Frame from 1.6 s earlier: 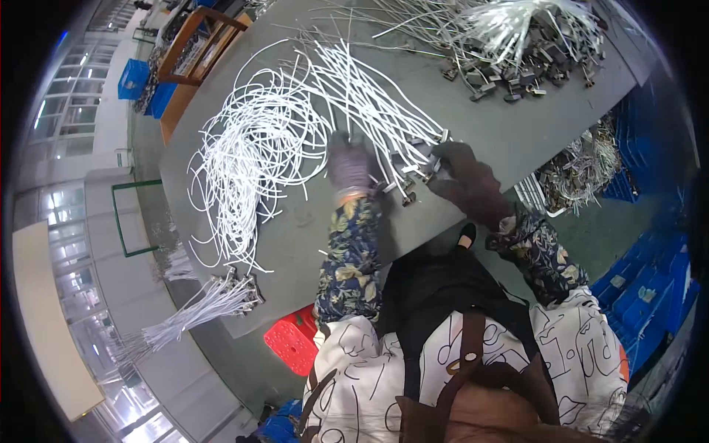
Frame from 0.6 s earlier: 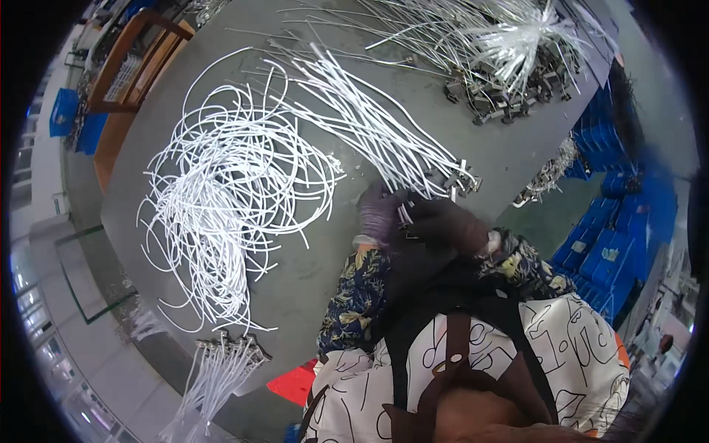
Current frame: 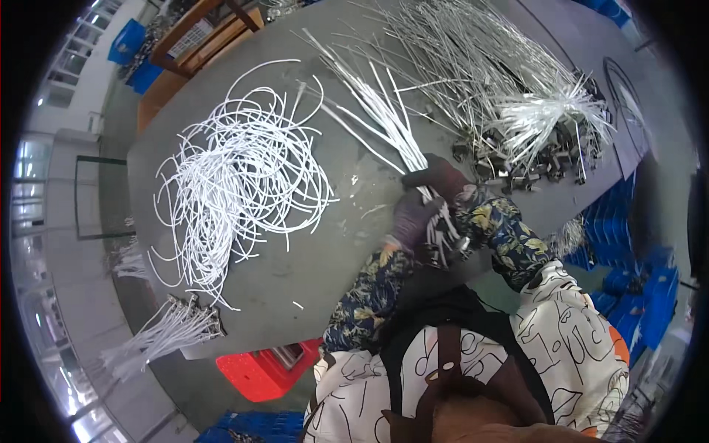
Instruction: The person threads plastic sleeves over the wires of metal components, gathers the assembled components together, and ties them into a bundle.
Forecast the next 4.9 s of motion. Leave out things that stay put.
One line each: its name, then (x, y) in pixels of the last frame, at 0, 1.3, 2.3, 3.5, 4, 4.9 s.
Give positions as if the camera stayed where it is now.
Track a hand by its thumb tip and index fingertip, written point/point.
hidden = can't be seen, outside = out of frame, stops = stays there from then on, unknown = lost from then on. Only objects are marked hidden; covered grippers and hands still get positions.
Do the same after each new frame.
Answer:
bundle of white-sleeved wire components: (404, 150) (373, 154) (357, 209) (393, 164) (368, 179) (401, 182)
left hand: (438, 203)/(430, 197) (576, 273)/(517, 23) (242, 71)/(268, 2) (468, 199)/(463, 180) (448, 200)/(438, 192) (432, 226)/(444, 170)
right hand: (411, 182)/(409, 175) (372, 269)/(380, 188) outside/(232, 400) (533, 120)/(517, 101) (542, 164)/(541, 152) (518, 248)/(512, 241)

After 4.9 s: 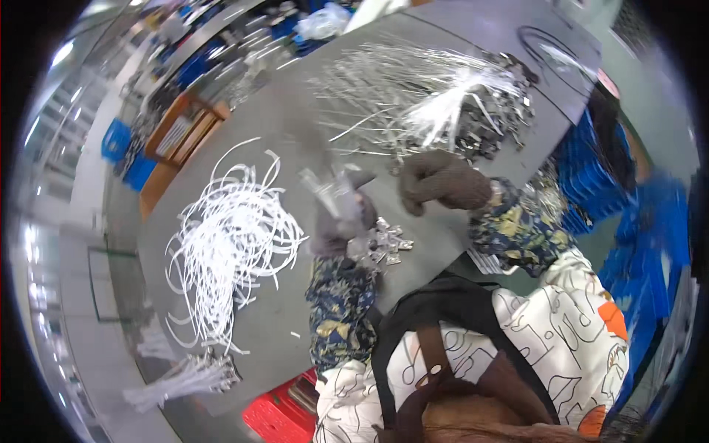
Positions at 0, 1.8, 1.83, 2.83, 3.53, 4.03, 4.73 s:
bundle of white-sleeved wire components: (338, 199) (364, 166) (375, 168) (351, 165) (361, 155) (352, 152) (362, 157)
clear plastic tie strip: hidden hidden hidden (349, 209) (359, 204) (355, 190) (355, 189)
left hand: (348, 211)/(361, 177) (350, 203)/(374, 188) (360, 201)/(382, 189) (336, 195)/(340, 189) (366, 218)/(361, 214) (352, 192)/(350, 180) (351, 191)/(342, 187)
right hand: (415, 197)/(412, 196) (396, 180)/(385, 171) (393, 175)/(381, 168) (366, 225)/(359, 211) (372, 213)/(369, 202) (370, 189)/(358, 184) (374, 199)/(369, 189)

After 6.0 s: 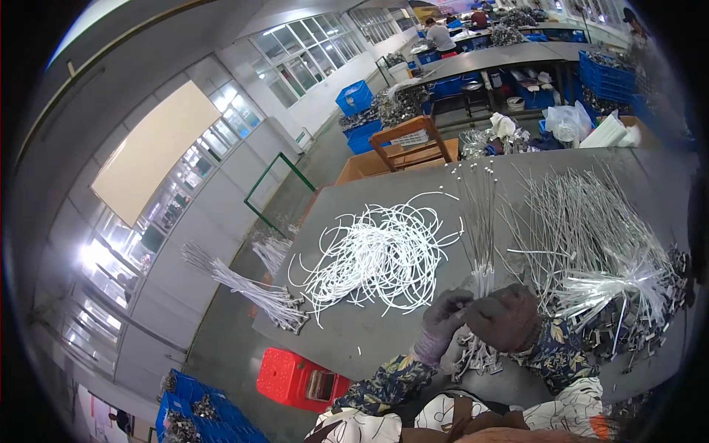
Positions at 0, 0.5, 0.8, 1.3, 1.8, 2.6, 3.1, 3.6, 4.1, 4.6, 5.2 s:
bundle of white-sleeved wire components: (482, 288) (491, 299) (449, 304) (257, 292) (269, 302) stops
clear plastic tie strip: (470, 307) (486, 314) hidden hidden hidden hidden hidden hidden hidden hidden hidden
white plastic sleeve: hidden hidden hidden hidden hidden (444, 319) (444, 319) (465, 341) (453, 322) (478, 359) (468, 331)
metal component with wire: hidden hidden hidden hidden hidden hidden hidden (441, 437) outside outside (461, 350)
left hand: (465, 312)/(466, 298) (472, 308)/(475, 287) (457, 328)/(455, 309) (277, 301)/(269, 301) (421, 314)/(419, 307) (395, 337)/(396, 330) (419, 364)/(425, 362) (460, 380)/(469, 384) (458, 325)/(459, 324) (465, 414)/(471, 410) (462, 333)/(465, 332)
right hand: (479, 322)/(474, 313) (495, 339)/(502, 312) (439, 358)/(452, 323) (431, 375)/(440, 364) (442, 384)/(447, 376) (509, 363)/(533, 350) (510, 382)/(525, 369) outside outside outside (460, 397)/(473, 388)

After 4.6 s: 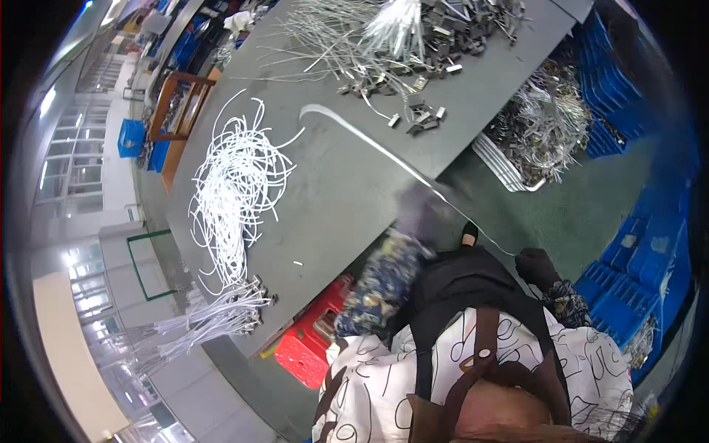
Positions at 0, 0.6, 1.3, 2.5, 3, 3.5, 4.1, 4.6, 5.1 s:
white plastic sleeve: (360, 135) (328, 128) (321, 130) stops
metal component with wire: (454, 208) (343, 144) (328, 138) stops
white plastic sleeve: hidden hidden (289, 147) (299, 120) (365, 141) (367, 122) (311, 125) stops
metal component with wire: hidden hidden (390, 113) (429, 182) (445, 202) (388, 140) (329, 139) stops
white plastic sleeve: hidden hidden hidden hidden hidden hidden (296, 145) (321, 144) (340, 138)
metal component with wire: hidden hidden hidden hidden hidden hidden hidden (426, 113) (413, 125)
left hand: (429, 198)/(429, 190) (340, 151)/(344, 149) (336, 172)/(333, 166) (334, 116)/(339, 118) (395, 172)/(401, 172) (422, 179)/(421, 168) (309, 184)/(304, 185) (333, 192)/(327, 190) (396, 177)/(395, 172)
right hand: (518, 259)/(521, 267) (402, 187)/(403, 172) (426, 176)/(422, 166) (512, 281)/(518, 286) (499, 274)/(499, 269) (459, 204)/(454, 190) (419, 114)/(420, 100) (461, 161)/(461, 158) (456, 187)/(455, 186)

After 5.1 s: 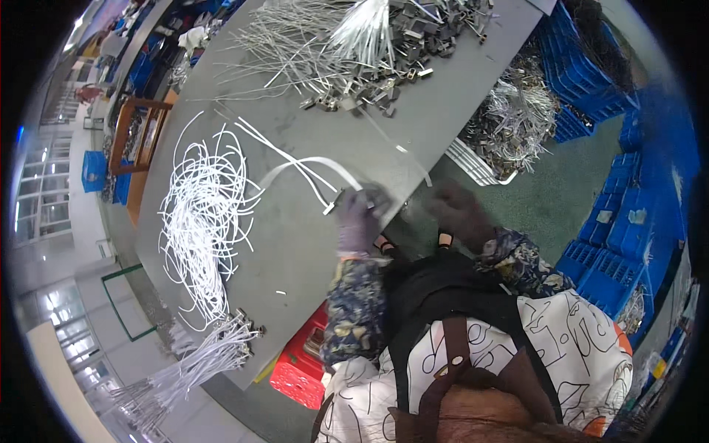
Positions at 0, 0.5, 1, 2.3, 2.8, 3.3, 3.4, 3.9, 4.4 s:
white plastic sleeve: (308, 159) (292, 140) (269, 136) (274, 120) stops
metal component with wire: (393, 144) (446, 218) (427, 210) (281, 127) stops
white plastic sleeve: hidden hidden hidden (251, 143) (294, 149) (245, 135) (240, 135) (252, 150) (258, 148)
metal component with wire: hidden hidden hidden hidden (352, 130) (419, 205) stops
left hand: (372, 195)/(371, 190) (346, 143)/(352, 144) (306, 134)/(311, 139) (263, 194)/(259, 200) (362, 158)/(369, 155) (290, 128)/(300, 131) (278, 128)/(289, 130) (316, 169)/(320, 170) (313, 170)/(317, 170)
right hand: (438, 200)/(437, 199) (512, 280)/(513, 279) (517, 273)/(519, 275) (359, 123)/(358, 109) (416, 228)/(414, 221) (503, 269)/(507, 273) (504, 270)/(508, 272) (510, 279)/(515, 281) (517, 279)/(520, 279)

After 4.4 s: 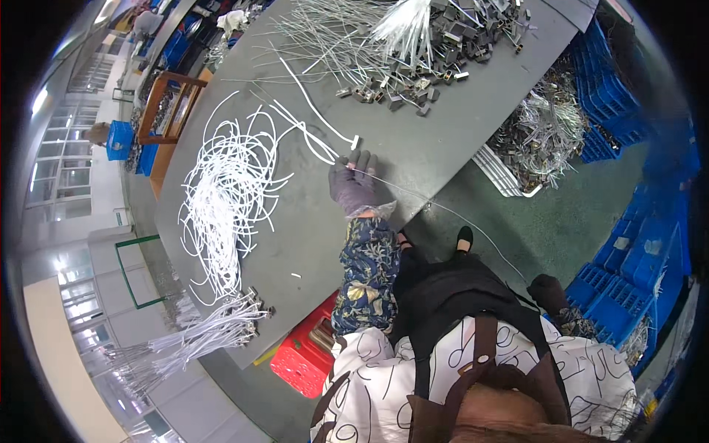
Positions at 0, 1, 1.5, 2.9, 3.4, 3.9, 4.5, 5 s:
white plastic sleeve: (290, 130) (324, 142) (355, 138) (308, 145) stops
metal component with wire: (441, 206) (456, 211) (381, 155) (323, 154) stops
white plastic sleeve: hidden hidden hidden (310, 132) (331, 127) (361, 136) (302, 144) (302, 144)
metal component with wire: hidden hidden hidden (450, 208) (455, 207) (376, 151) (315, 152) (315, 152)
white plastic sleeve: hidden hidden hidden hidden hidden hidden (267, 206) (313, 151)
left hand: (341, 159)/(345, 159) (405, 175)/(410, 174) (422, 175)/(426, 178) (363, 143)/(364, 141) (412, 170)/(418, 169) (408, 176)/(410, 177) (291, 210)/(281, 212) (381, 165)/(381, 152)
right hand: (530, 291)/(533, 292) (530, 286)/(534, 286) (485, 232)/(484, 229) (522, 292)/(524, 292) (522, 282)/(521, 284) (446, 208)/(441, 190) (403, 131)/(407, 122) (409, 157)/(410, 147)

